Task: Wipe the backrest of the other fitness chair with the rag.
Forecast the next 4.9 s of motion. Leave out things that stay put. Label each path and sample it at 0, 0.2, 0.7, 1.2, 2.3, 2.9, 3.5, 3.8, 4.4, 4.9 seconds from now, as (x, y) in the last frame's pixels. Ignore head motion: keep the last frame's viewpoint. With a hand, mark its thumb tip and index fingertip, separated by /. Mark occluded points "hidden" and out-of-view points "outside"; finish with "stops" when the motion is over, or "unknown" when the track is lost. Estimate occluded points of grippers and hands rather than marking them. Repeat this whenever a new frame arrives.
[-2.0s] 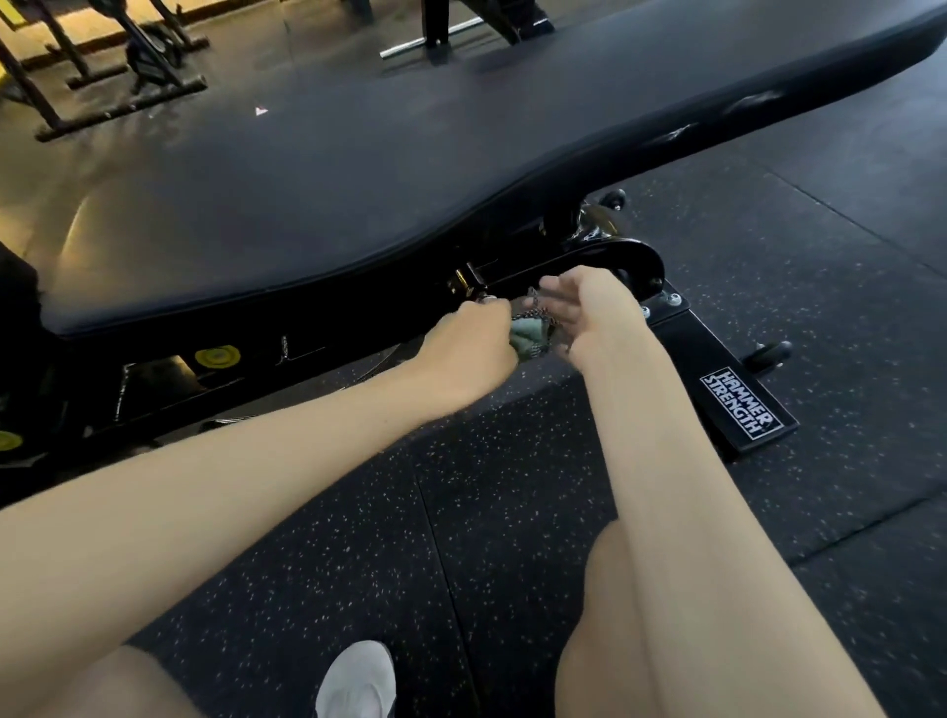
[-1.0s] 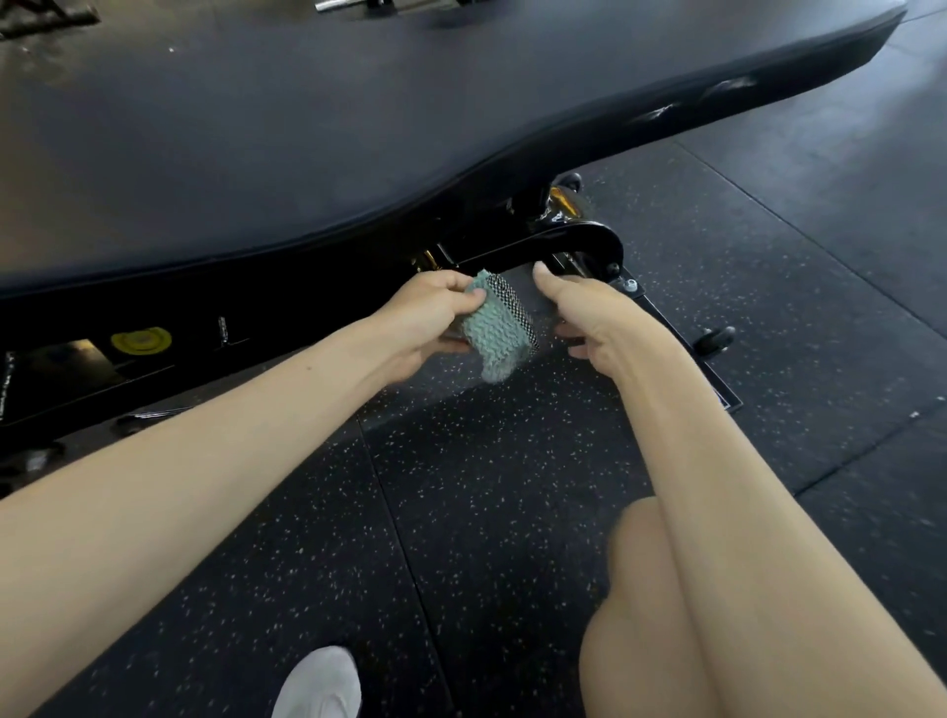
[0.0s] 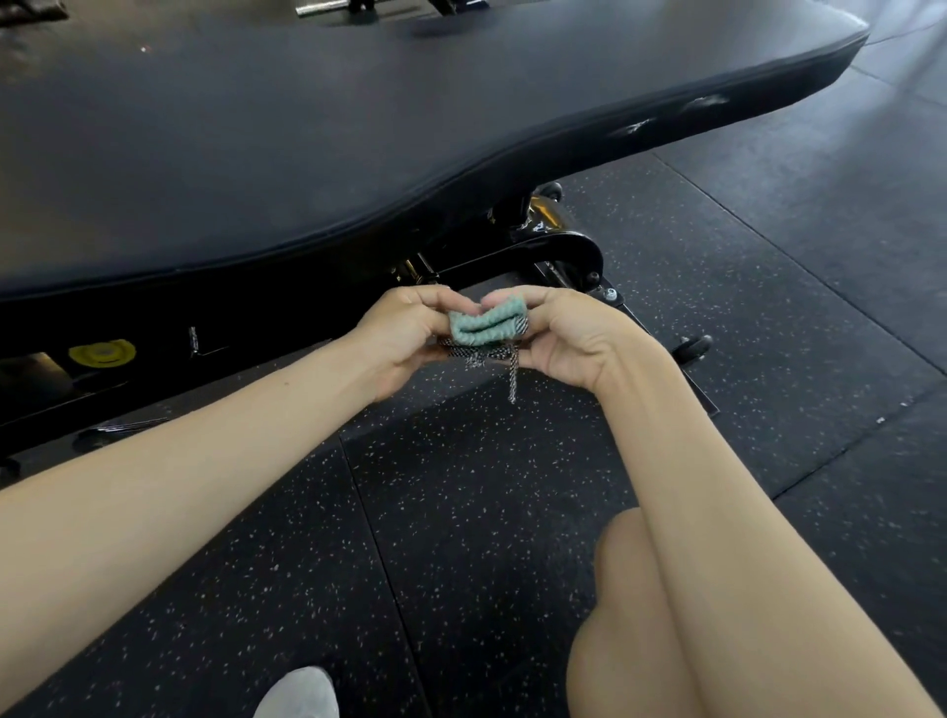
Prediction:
green mesh-edged rag: (488, 327) (483, 329) (484, 340) (467, 323) (471, 331) (484, 340) (470, 351) (515, 372) (485, 361) (456, 379)
left hand: (461, 335)/(484, 319) (453, 318)/(470, 312) (467, 339)/(485, 290) (454, 322)/(467, 322) (445, 314)/(465, 310) (456, 315)/(462, 316) (439, 309)/(442, 296) (495, 353)/(472, 312) (472, 335)/(487, 328) (371, 308)/(372, 308)
right hand: (511, 342)/(479, 309) (515, 297)/(487, 296) (499, 345)/(483, 307) (493, 302)/(484, 315) (503, 292)/(503, 301) (527, 288)/(514, 303) (502, 352)/(492, 316) (495, 339)/(495, 315) (506, 355)/(511, 306) (538, 344)/(529, 343)

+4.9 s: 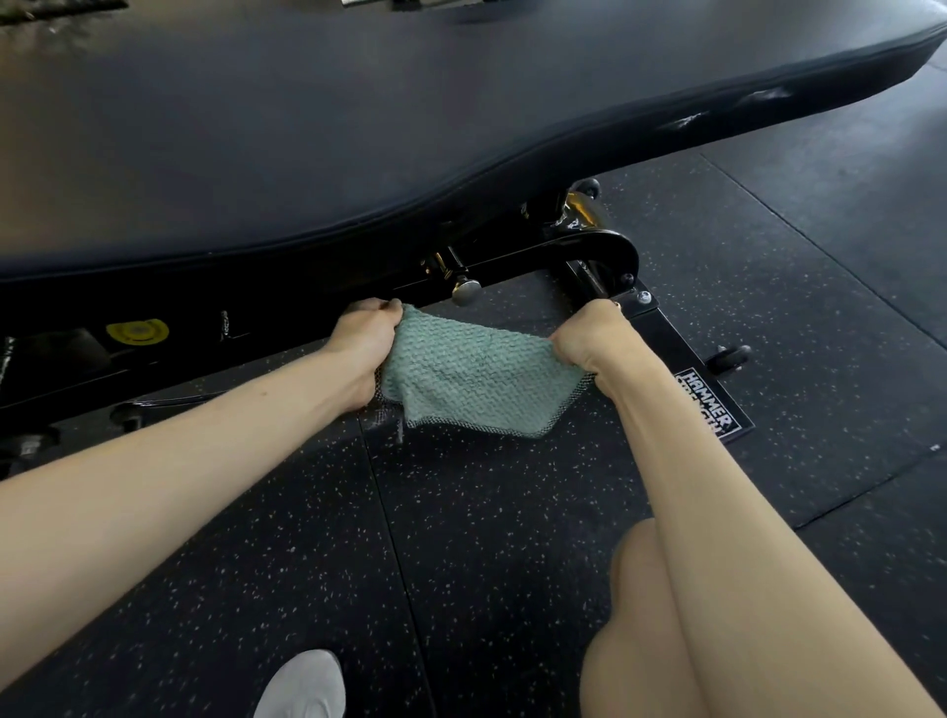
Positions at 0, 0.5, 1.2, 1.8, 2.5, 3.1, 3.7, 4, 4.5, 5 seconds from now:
green mesh-edged rag: (479, 376) (476, 363) (501, 368) (489, 352) (514, 332) (498, 343) (499, 321) (506, 318) (501, 289) (477, 244)
left hand: (398, 299)/(400, 299) (440, 287)/(449, 292) (506, 312)/(515, 317) (463, 278)/(474, 279) (477, 334)/(464, 316) (445, 338)/(468, 289) (446, 301)/(477, 291) (489, 310)/(488, 286) (473, 339)/(491, 320) (389, 301)/(410, 305)
right hand: (567, 345)/(557, 343) (581, 333)/(562, 334) (529, 364)/(497, 279) (497, 304)/(486, 282) (528, 296)/(509, 294) (560, 344)/(541, 338) (529, 314)/(525, 284) (519, 332)/(496, 303) (500, 290)/(518, 271) (475, 238)/(483, 220)

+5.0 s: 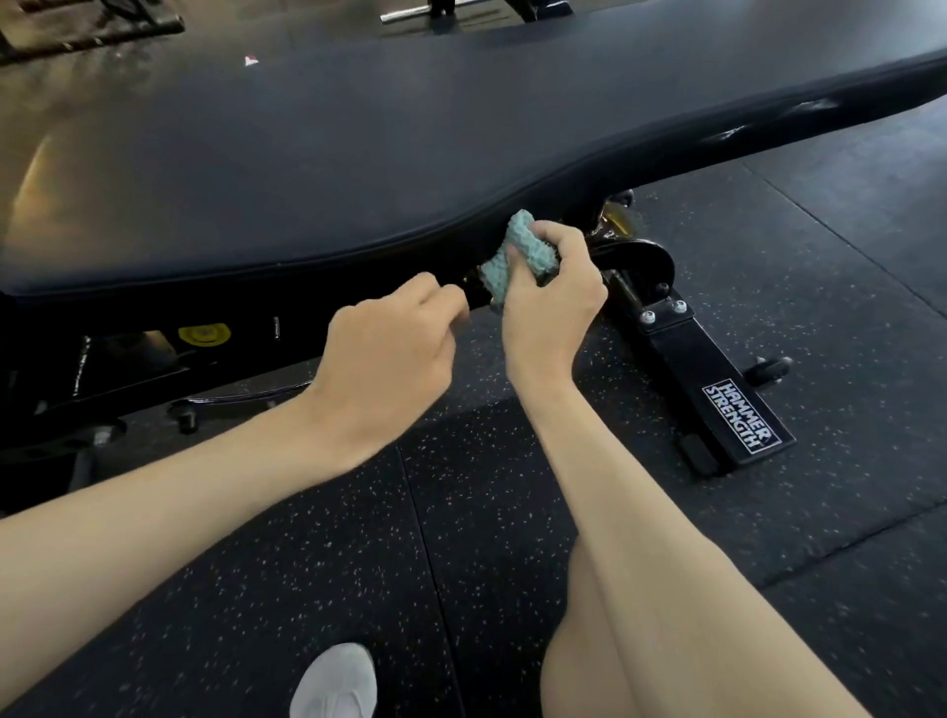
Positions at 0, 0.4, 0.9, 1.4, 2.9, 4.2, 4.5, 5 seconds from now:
green mesh-edged rag: (519, 255) (495, 270) (491, 273) (506, 259) (538, 206) (697, 153) (784, 142) (729, 143)
left hand: (437, 309)/(456, 313) (420, 274)/(447, 244) (417, 272)/(436, 209) (421, 272)/(442, 194) (505, 184)/(495, 40) (638, 153)/(651, 106) (633, 162)/(654, 107) (644, 146)/(669, 112)
right hand: (518, 249)/(526, 232) (499, 277)/(493, 255) (490, 279)/(487, 251) (503, 260)/(508, 243) (540, 211)/(543, 203) (701, 170)/(697, 152) (778, 176)/(788, 142) (735, 166)/(727, 148)

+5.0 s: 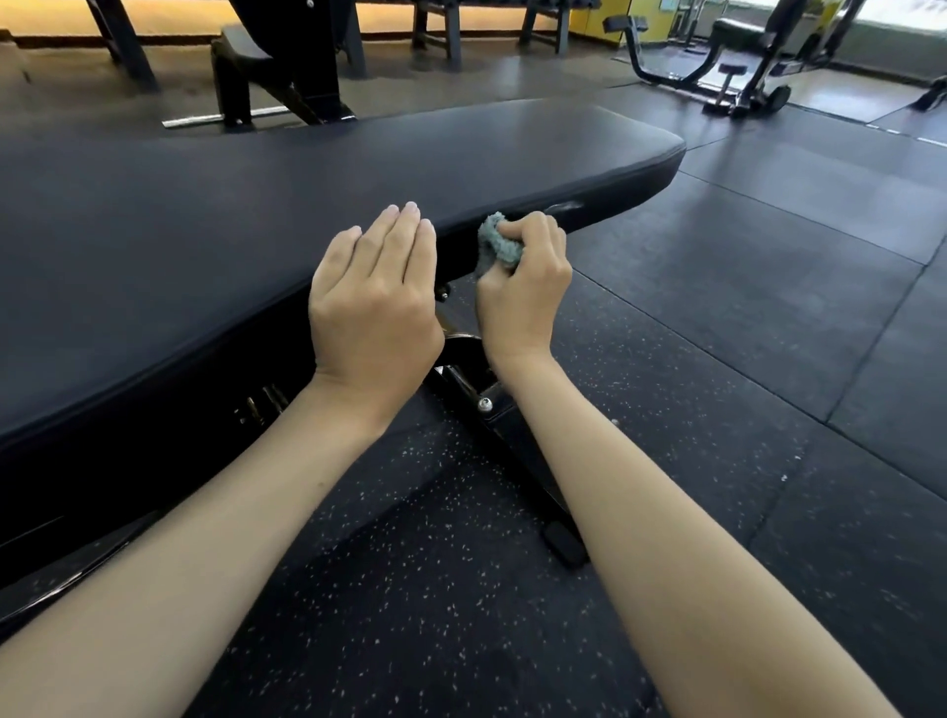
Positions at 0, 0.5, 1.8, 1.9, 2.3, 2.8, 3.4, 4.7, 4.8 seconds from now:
green mesh-edged rag: (497, 244) (484, 261) (565, 209) (592, 214) (564, 223) (569, 222) (539, 240) (549, 235) (556, 233)
left hand: (404, 257)/(425, 219) (407, 245)/(434, 223) (410, 264)/(429, 229) (412, 260)/(431, 231) (492, 234)/(495, 203) (503, 224)/(513, 206) (491, 220)/(503, 192) (481, 233)/(504, 189) (482, 228)/(504, 190)
right hand: (509, 266)/(497, 249) (496, 277)/(483, 261) (577, 224)/(580, 208) (607, 229)/(609, 205) (577, 236)/(572, 215) (567, 230)/(560, 217) (549, 253)/(538, 235) (555, 249)/(551, 230) (562, 245)/(558, 226)

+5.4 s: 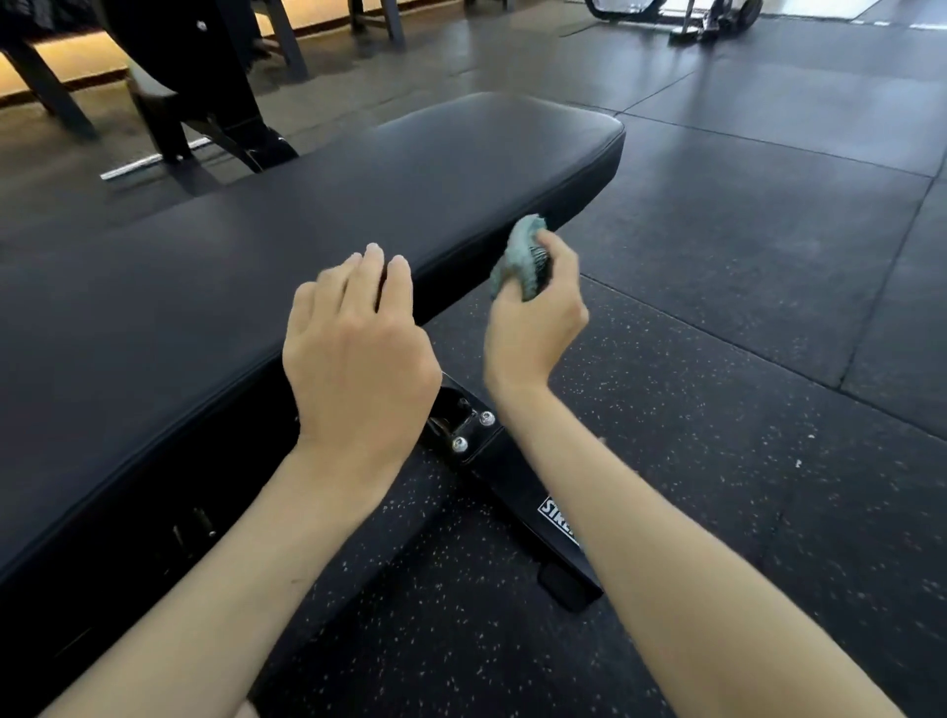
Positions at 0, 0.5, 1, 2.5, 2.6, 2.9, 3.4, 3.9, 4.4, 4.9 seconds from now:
green mesh-edged rag: (522, 256) (536, 236) (509, 243) (577, 221) (603, 200) (582, 210) (608, 206) (634, 164) (619, 120) (579, 133)
left hand: (377, 321)/(388, 266) (405, 255)/(417, 197) (431, 259)/(439, 231) (449, 278)/(431, 199) (448, 285)/(432, 200) (456, 271)/(431, 208) (502, 226)/(460, 202) (584, 144)/(543, 132) (590, 125)/(540, 126) (586, 134)/(539, 124)
right hand: (516, 280)/(538, 235) (535, 272)/(537, 222) (513, 273)/(511, 233) (608, 231)/(592, 204) (624, 216)/(613, 198) (603, 223)/(585, 195) (614, 219)/(601, 192) (643, 176)/(624, 158) (641, 132)/(608, 116) (612, 140)/(564, 134)

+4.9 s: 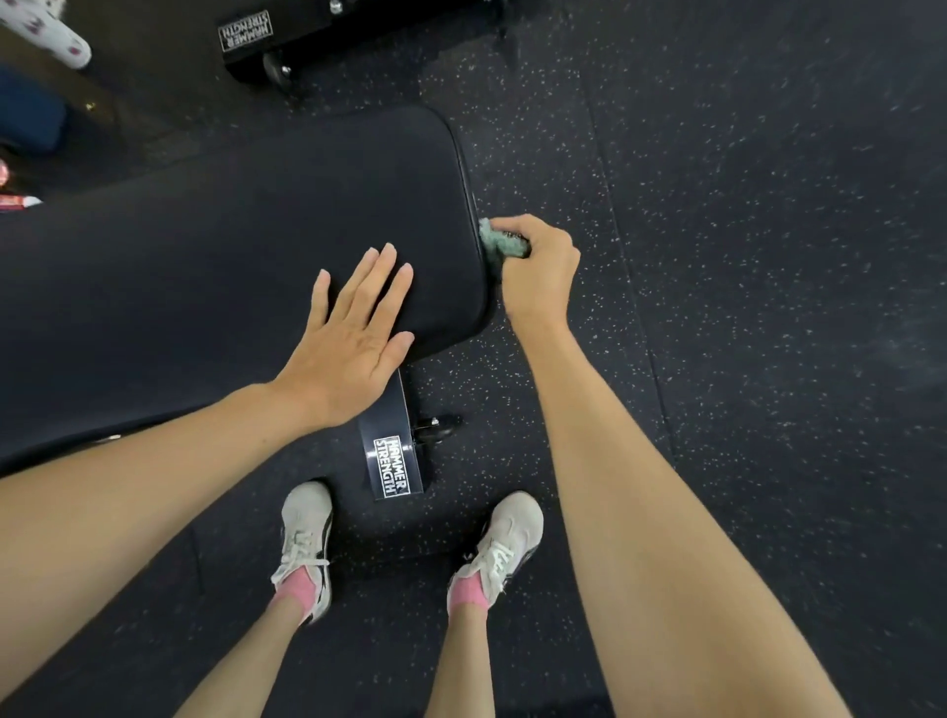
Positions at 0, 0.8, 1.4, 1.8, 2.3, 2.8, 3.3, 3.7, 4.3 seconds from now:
green mesh-edged rag: (502, 243) (508, 296) (514, 321) (488, 188) (491, 193) (510, 283) (496, 225) (424, 110) (418, 115)
left hand: (404, 331)/(397, 260) (406, 328)/(397, 259) (405, 329)/(402, 261) (404, 328)/(399, 262) (408, 326)/(400, 261) (413, 327)/(402, 261) (383, 225)/(356, 164) (354, 128)/(316, 94) (349, 104)/(288, 103)
right hand: (528, 280)/(489, 229) (519, 309)/(503, 278) (510, 325)/(506, 307) (504, 214)/(476, 182) (502, 207)/(474, 185) (520, 291)/(496, 281) (504, 230)/(488, 213) (447, 117)/(409, 110) (441, 120)/(393, 121)

